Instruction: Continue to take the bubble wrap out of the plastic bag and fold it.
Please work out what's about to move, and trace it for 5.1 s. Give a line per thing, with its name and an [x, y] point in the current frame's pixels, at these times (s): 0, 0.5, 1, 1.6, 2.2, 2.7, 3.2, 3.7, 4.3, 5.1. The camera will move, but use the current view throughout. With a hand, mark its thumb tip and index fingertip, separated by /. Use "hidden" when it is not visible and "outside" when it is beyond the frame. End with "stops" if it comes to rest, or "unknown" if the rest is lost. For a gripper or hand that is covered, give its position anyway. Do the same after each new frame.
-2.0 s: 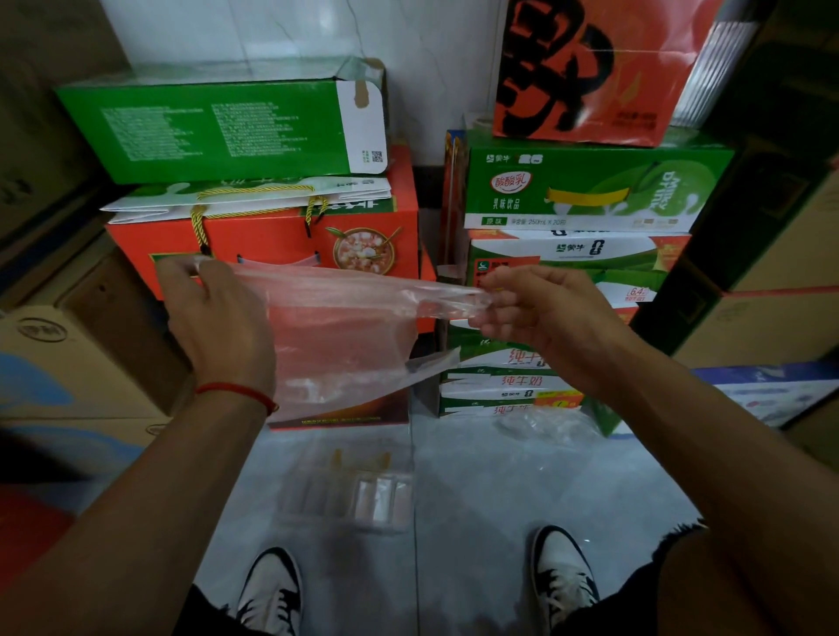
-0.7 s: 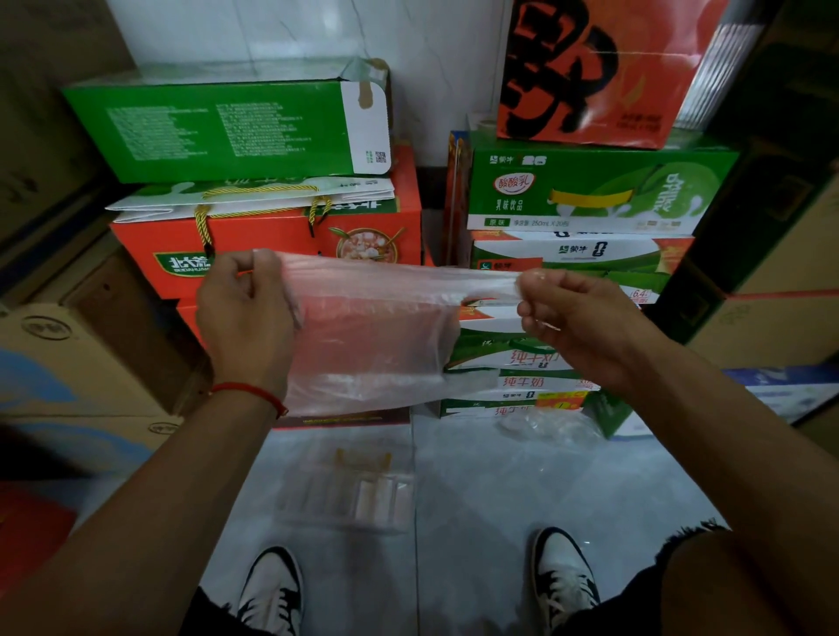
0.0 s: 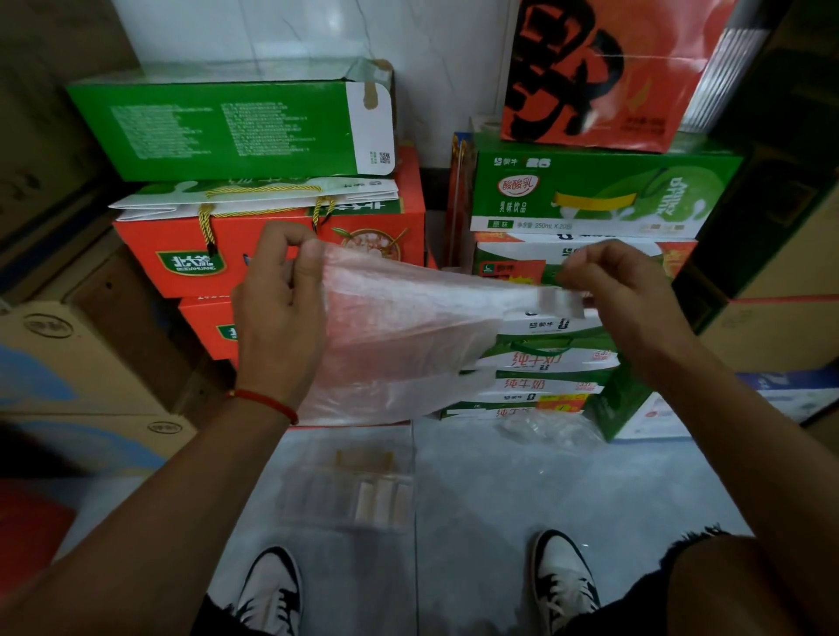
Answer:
translucent plastic bag with handles: [400, 334] [459, 372] [412, 327] [449, 381] [379, 358] [382, 335] [397, 378] [443, 319] [421, 331] [439, 343]
left hand: [316, 236]/[321, 254] [399, 312]/[399, 307] [372, 320]/[353, 296] [382, 312]/[384, 317] [305, 262]/[317, 295] [295, 245]/[312, 285] [383, 282]/[381, 296] [383, 331]/[398, 339] [355, 316]/[355, 313] [364, 323]/[361, 313]
right hand: [568, 265]/[563, 273] [469, 294]/[480, 316] [412, 387]/[419, 316] [465, 360]/[447, 362] [525, 324]/[521, 332] [541, 308]/[543, 320] [415, 332]/[433, 354] [522, 250]/[500, 284] [496, 308]/[496, 271] [491, 314]/[495, 312]

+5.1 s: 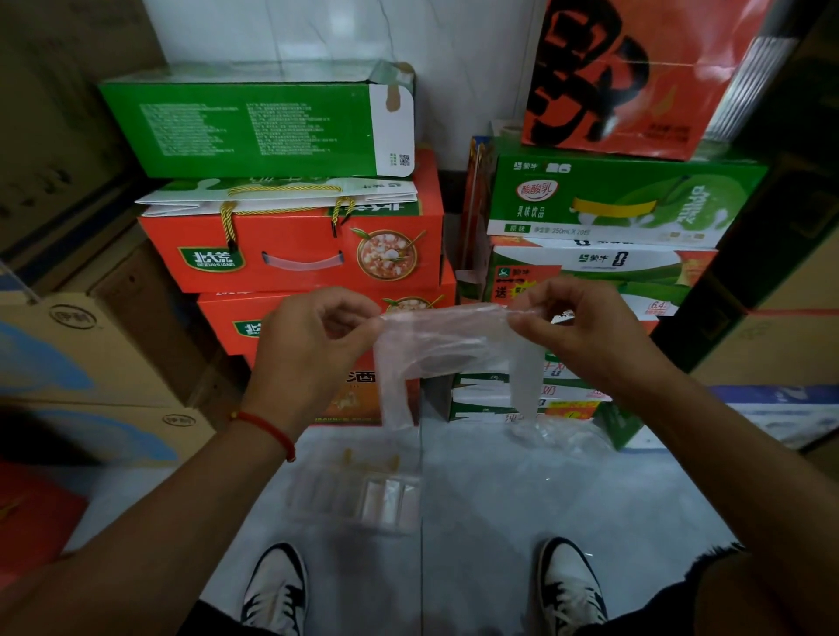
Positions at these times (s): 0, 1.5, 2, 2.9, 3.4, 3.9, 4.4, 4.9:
translucent plastic bag with handles: [456, 346] [449, 395] [456, 367] [439, 346] [447, 345] [461, 390] [455, 397] [463, 378]
left hand: [382, 323]/[380, 314] [425, 361]/[422, 368] [411, 344]/[425, 356] [391, 319]/[394, 298] [401, 320]/[404, 303] [430, 349]/[428, 346] [428, 357]/[427, 356] [424, 359]/[424, 339]
right hand: [509, 318]/[513, 316] [493, 340]/[492, 352] [512, 298]/[501, 306] [488, 327]/[483, 306] [496, 316]/[495, 305] [440, 346]/[440, 331] [425, 357]/[435, 353] [472, 322]/[473, 327]

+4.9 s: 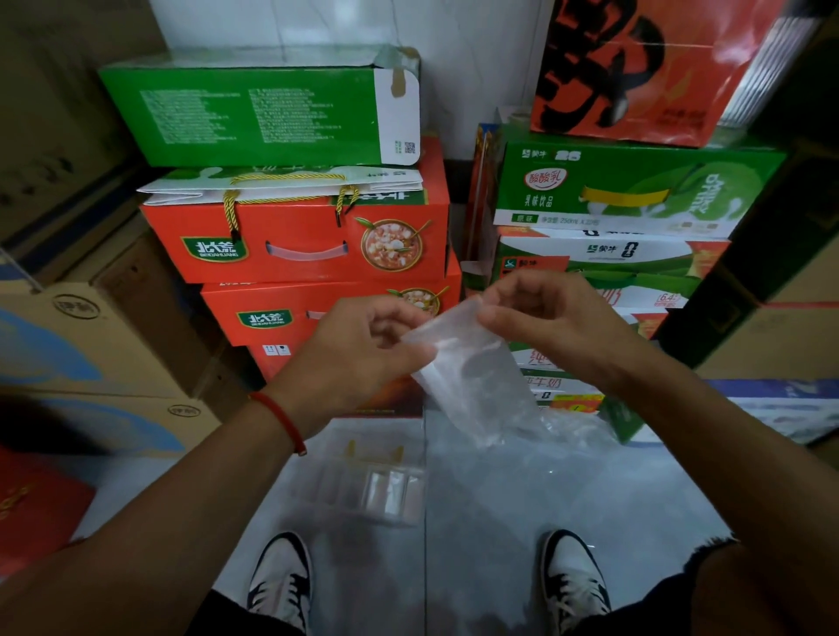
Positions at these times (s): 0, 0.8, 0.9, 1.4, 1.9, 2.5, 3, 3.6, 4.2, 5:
translucent plastic bag with handles: [469, 370] [472, 372] [470, 370] [478, 347] [468, 322] [451, 324] [464, 322] [437, 306] [444, 287] [445, 293]
left hand: [429, 350]/[430, 330] [414, 316]/[418, 306] [414, 313]/[418, 304] [450, 348]/[457, 348] [430, 330]/[437, 337] [395, 309]/[421, 301] [412, 298]/[434, 304] [403, 273]/[417, 300] [413, 251]/[416, 285] [399, 242]/[434, 269]
right hand: [479, 313]/[479, 318] [492, 273]/[485, 300] [487, 271]/[480, 299] [457, 314]/[456, 305] [457, 330]/[452, 317] [491, 292]/[450, 290] [456, 311]/[465, 268] [430, 298]/[443, 270] [450, 235]/[453, 294] [435, 254]/[435, 267]

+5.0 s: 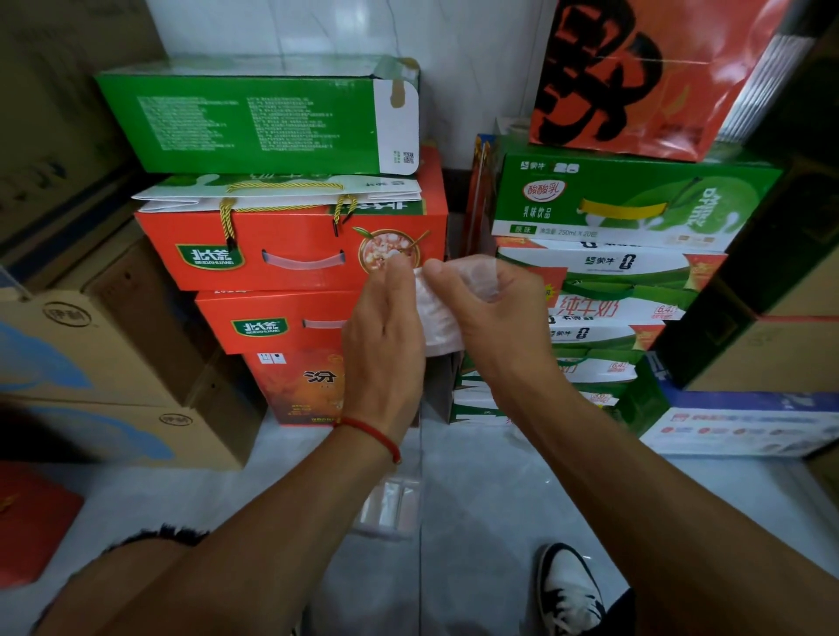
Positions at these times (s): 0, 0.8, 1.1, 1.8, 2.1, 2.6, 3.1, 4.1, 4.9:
translucent plastic bag with handles: [443, 307] [447, 306] [450, 306] [453, 308] [444, 302] [463, 316] [462, 309] [459, 304] [434, 285]
left hand: [397, 255]/[432, 283] [396, 251]/[402, 294] [407, 249]/[415, 302] [416, 282]/[433, 292] [406, 277]/[423, 280] [445, 287]/[455, 273] [430, 262]/[470, 265] [448, 321]/[458, 339] [403, 249]/[413, 292]
right hand: [434, 267]/[433, 281] [475, 236]/[445, 289] [440, 276]/[436, 276] [462, 267]/[445, 274] [476, 258]/[455, 270] [474, 268]/[454, 260] [470, 259]/[450, 267] [472, 257]/[468, 279] [446, 253]/[441, 283]

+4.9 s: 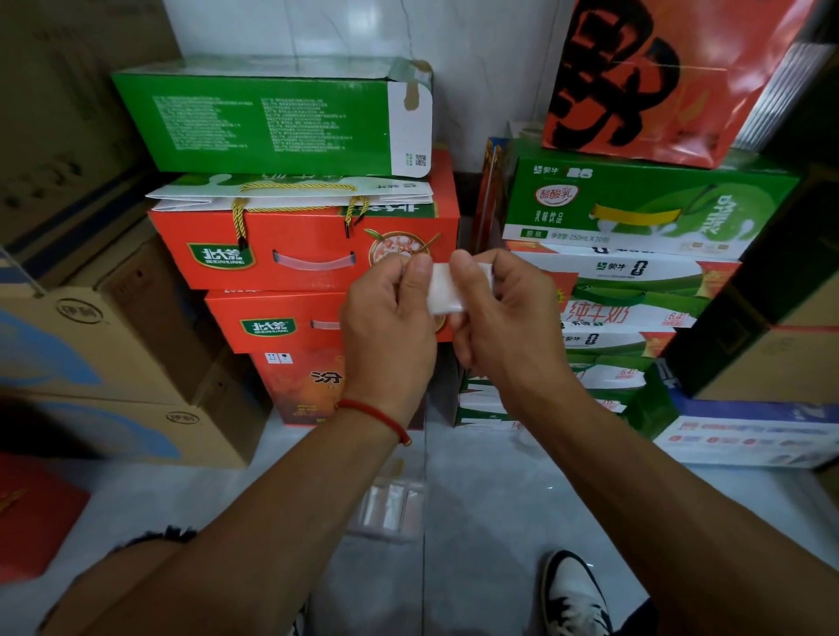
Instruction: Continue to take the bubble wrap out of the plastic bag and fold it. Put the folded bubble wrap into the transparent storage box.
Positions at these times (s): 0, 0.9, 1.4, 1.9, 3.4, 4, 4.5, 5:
translucent plastic bag with handles: [448, 288] [470, 286] [461, 283] [464, 304] [417, 355] [381, 491] [372, 508] [371, 509]
left hand: [418, 252]/[427, 295] [444, 291]/[459, 290] [428, 300]/[448, 279] [413, 309]/[454, 292] [400, 358]/[403, 369] [302, 436]/[287, 447] [293, 452]/[284, 456] [308, 449]/[297, 450]
right hand: [461, 257]/[455, 287] [485, 290]/[482, 286] [489, 299]/[464, 278] [483, 301]/[478, 284] [447, 336]/[447, 343] [388, 467]/[390, 467] [376, 491]/[380, 485] [382, 506]/[386, 492]

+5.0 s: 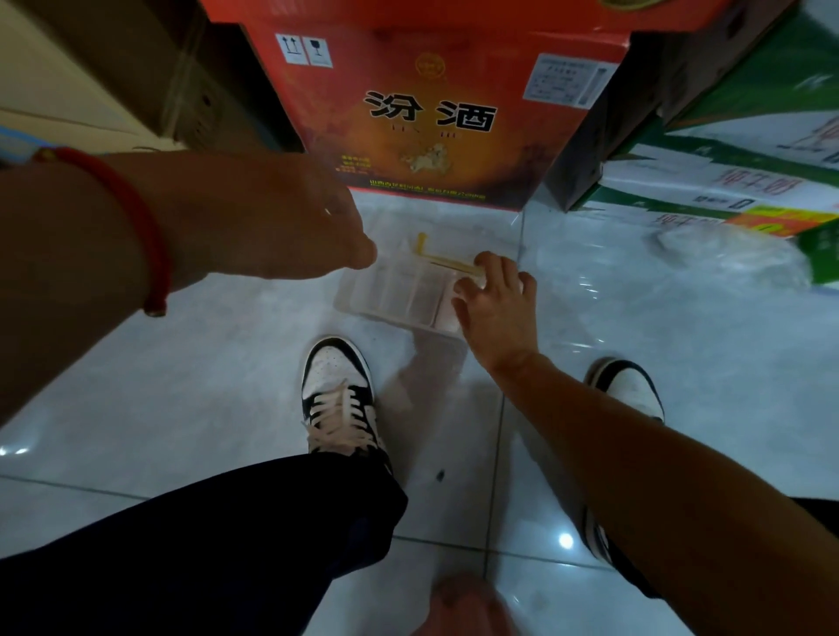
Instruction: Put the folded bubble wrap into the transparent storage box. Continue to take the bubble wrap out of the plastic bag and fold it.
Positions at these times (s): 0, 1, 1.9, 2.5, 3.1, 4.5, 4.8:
crumpled clear plastic bag: [732, 253] [684, 260] outside outside outside hidden outside
left hand: [389, 250]/[367, 250] [610, 179]/[604, 170] outside unknown
right hand: [463, 310]/[469, 293] [675, 298]/[671, 277] unknown

